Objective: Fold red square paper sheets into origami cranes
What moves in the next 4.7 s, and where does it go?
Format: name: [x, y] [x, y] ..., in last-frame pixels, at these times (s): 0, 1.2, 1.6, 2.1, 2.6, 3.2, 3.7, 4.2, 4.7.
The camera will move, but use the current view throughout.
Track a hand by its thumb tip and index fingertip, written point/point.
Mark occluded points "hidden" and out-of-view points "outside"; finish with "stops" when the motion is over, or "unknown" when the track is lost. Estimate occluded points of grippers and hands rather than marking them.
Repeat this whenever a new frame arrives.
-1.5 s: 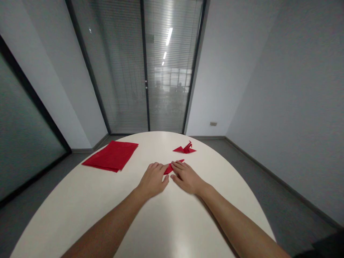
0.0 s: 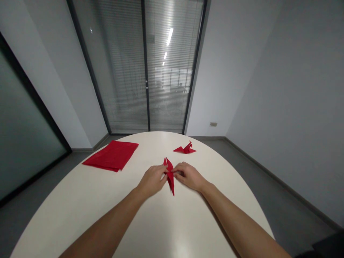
red origami paper crane: [170, 174] [170, 176] [170, 176] [170, 176] [170, 173] [170, 167] [171, 164] [173, 173] [171, 176]
left hand: [166, 175]/[170, 174] [166, 172]/[170, 167] [168, 174]/[171, 173] [168, 173]/[170, 172] [165, 175]/[172, 169] [165, 170]/[169, 168] [166, 164]/[166, 159] [169, 170]/[170, 169] [166, 170]/[172, 168]
right hand: [175, 174]/[171, 173] [173, 172]/[171, 173] [173, 173]/[172, 173] [175, 173]/[171, 172] [175, 169]/[172, 170] [174, 171]/[169, 168] [174, 164]/[170, 162] [173, 168]/[173, 171] [175, 170]/[169, 168]

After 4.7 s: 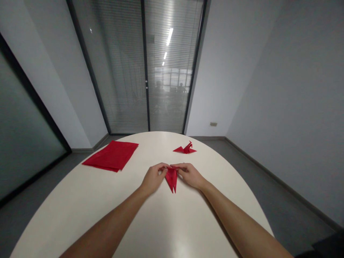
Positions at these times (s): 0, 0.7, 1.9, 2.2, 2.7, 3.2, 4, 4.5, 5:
red origami paper crane: [171, 176] [172, 177] [174, 180] [175, 180] [176, 180] [173, 169] stops

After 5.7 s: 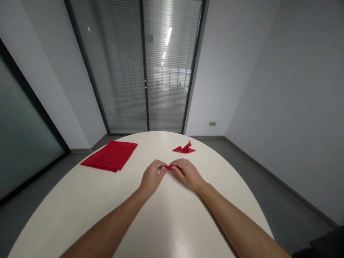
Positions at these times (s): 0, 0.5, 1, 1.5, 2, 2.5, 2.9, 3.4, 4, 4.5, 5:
left hand: [165, 168]/[168, 168] [164, 170]/[167, 170] [167, 173]/[169, 174] [166, 173]/[168, 173] [166, 173]/[168, 172] [164, 172]/[167, 168] [164, 173]/[169, 172] [164, 174]/[169, 175] [166, 173]/[166, 172] [166, 172]/[166, 170] [167, 171]/[166, 160]
right hand: [173, 168]/[169, 168] [176, 167]/[170, 163] [175, 171]/[172, 169] [175, 172]/[171, 164] [175, 172]/[172, 163] [175, 170]/[172, 169] [176, 171]/[173, 171] [178, 173]/[173, 174] [173, 174]/[171, 169] [174, 173]/[173, 172] [174, 169]/[174, 169]

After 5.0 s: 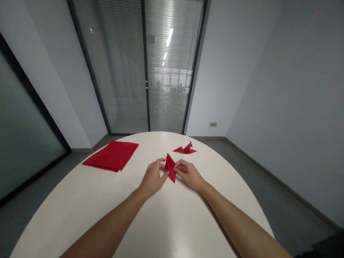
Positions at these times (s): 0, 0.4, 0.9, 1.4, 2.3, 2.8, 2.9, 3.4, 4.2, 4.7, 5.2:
left hand: [168, 171]/[167, 160] [166, 169]/[164, 166] [166, 169]/[168, 162] [166, 167]/[167, 166] [167, 167]/[168, 167] stops
right hand: [174, 169]/[175, 169] [174, 168]/[176, 166] [174, 169]/[173, 161] [174, 167]/[172, 165] [174, 167]/[174, 168] [176, 167]/[175, 152] [176, 167]/[174, 155] [178, 164]/[178, 159] [177, 164]/[175, 159] [178, 163]/[176, 164] [176, 165]/[174, 165]

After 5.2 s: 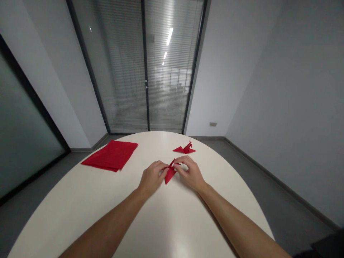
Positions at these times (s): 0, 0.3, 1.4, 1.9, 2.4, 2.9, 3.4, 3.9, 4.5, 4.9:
right hand: [175, 165]/[174, 164] [175, 165]/[174, 163] [172, 169]/[171, 165] [172, 168]/[170, 166] [174, 166]/[172, 166] [176, 168]/[174, 168] [178, 166]/[175, 163] [180, 168]/[176, 169] [174, 172]/[171, 171] [176, 173]/[173, 171]

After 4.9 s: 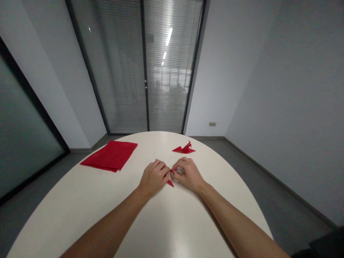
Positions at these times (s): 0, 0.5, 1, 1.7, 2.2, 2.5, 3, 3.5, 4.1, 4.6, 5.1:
left hand: [168, 172]/[168, 174] [164, 170]/[166, 172] [167, 171]/[168, 173] [167, 169]/[168, 169] [168, 169]/[170, 171] [168, 168]/[169, 170] [168, 169]/[170, 167] [168, 170]/[169, 163] [167, 170]/[172, 165] [167, 171]/[176, 165] [165, 172]/[176, 164]
right hand: [176, 173]/[173, 171] [181, 167]/[179, 166] [178, 170]/[176, 170] [173, 167]/[172, 166] [173, 167]/[172, 167] [173, 167]/[171, 166] [174, 166]/[172, 160] [177, 162]/[179, 159] [174, 165]/[172, 163] [176, 164]/[175, 164] [176, 165]/[176, 164]

